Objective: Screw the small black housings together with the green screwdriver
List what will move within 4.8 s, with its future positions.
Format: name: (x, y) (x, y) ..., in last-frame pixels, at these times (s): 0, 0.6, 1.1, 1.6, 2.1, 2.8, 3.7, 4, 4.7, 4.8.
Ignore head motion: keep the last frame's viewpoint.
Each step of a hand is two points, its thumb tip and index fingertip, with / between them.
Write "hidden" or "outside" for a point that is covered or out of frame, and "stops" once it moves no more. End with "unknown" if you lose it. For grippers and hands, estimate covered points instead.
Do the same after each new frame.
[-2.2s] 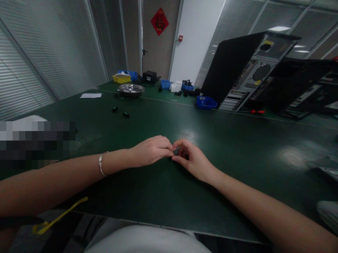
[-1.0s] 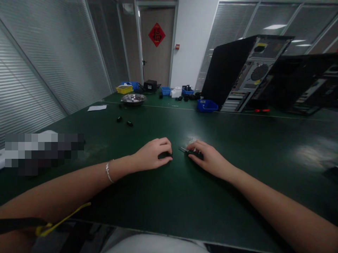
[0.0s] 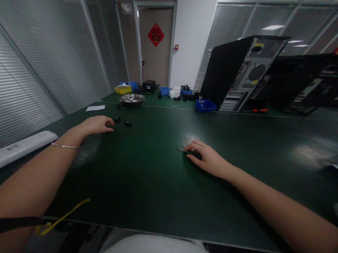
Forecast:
green-handled screwdriver: (192, 153) (191, 154) (191, 153) (186, 156) (184, 158) (183, 158) (189, 155) (189, 155) (186, 162) (186, 162)
small black housing: (128, 124) (131, 127) (162, 150) (161, 152) (161, 154) (162, 156) stops
tiny green circuit board: hidden hidden hidden (164, 152) (165, 154) (167, 156) (166, 158) (166, 159) (166, 156) (166, 156)
right hand: (189, 156)/(184, 152) (189, 156)/(183, 152) (188, 156)/(183, 153) (184, 158)/(180, 154) (183, 161)/(178, 158) (182, 161)/(176, 159) (186, 157)/(180, 153) (186, 158)/(180, 153) (185, 165)/(178, 162) (185, 166)/(178, 162)

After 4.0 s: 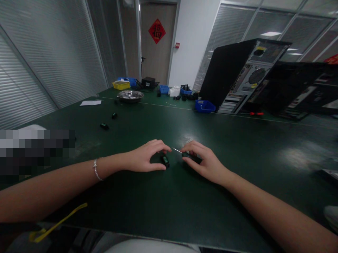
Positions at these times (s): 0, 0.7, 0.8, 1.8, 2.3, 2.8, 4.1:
green-handled screwdriver: (189, 156) (186, 163) (186, 163) (186, 162) (186, 162) (186, 161) (184, 165)
left hand: (165, 169)/(172, 154) (165, 161)/(166, 158) (165, 161)/(166, 158) (165, 162)/(166, 159) (165, 163)/(167, 157) (159, 162)/(172, 154) (165, 164)/(167, 160)
right hand: (185, 159)/(180, 154) (184, 167)/(178, 163) (184, 167)/(178, 163) (184, 166)/(177, 162) (184, 167)/(178, 163) (185, 166)/(179, 162) (183, 169)/(177, 166)

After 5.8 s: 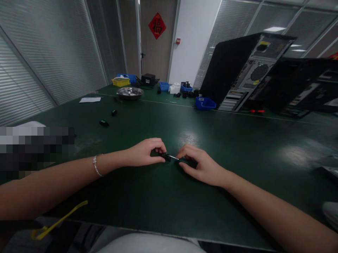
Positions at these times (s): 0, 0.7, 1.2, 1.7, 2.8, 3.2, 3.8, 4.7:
green-handled screwdriver: (184, 161) (181, 161) (185, 154) (190, 151) hidden hidden hidden hidden
left hand: (165, 162)/(166, 157) (166, 164)/(170, 149) (160, 166)/(169, 147) (152, 160)/(154, 160) (176, 159)/(176, 153) (175, 159)/(175, 152) (176, 158)/(175, 152) (163, 163)/(175, 154)
right hand: (182, 165)/(176, 161) (180, 165)/(174, 161) (183, 157)/(176, 152) (187, 153)/(182, 150) (177, 156)/(177, 155) (175, 158)/(174, 154) (177, 155)/(175, 153) (179, 156)/(177, 153)

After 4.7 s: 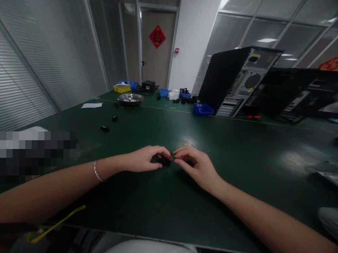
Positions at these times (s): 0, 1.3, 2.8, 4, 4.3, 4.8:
small black housing: (165, 161) (165, 167) (120, 119) (113, 124) stops
small black housing: (114, 118) (114, 118) hidden (139, 123) (166, 156) (165, 159)
tiny green circuit board: (173, 157) (169, 166) hidden hidden hidden hidden
left hand: (162, 168)/(173, 159) (171, 181)/(173, 159) (125, 124)/(123, 118) (141, 127)/(140, 125) (164, 160)/(163, 158) (164, 162)/(166, 157)
right hand: (176, 161)/(175, 158) (173, 172)/(168, 165) (185, 158)/(181, 159) (183, 161)/(178, 156) stops

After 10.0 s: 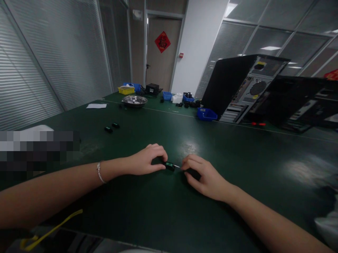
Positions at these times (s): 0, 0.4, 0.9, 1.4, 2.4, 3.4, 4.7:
green-handled screwdriver: (190, 171) (190, 170) (193, 170) (192, 173) (190, 171) (193, 162) hidden
tiny green circuit board: (170, 164) (170, 165) (170, 165) (170, 165) hidden (150, 169) (175, 169)
left hand: (166, 168)/(167, 165) (166, 169)/(167, 165) (166, 169)/(167, 165) (166, 169)/(166, 165) (165, 169)/(165, 166) (157, 157)/(160, 155) (177, 171)/(173, 161)
right hand: (189, 175)/(183, 174) (188, 173)/(182, 172) (191, 173)/(184, 172) (190, 176)/(181, 177) (188, 172)/(179, 171) (190, 165)/(181, 159) (180, 171)/(173, 167)

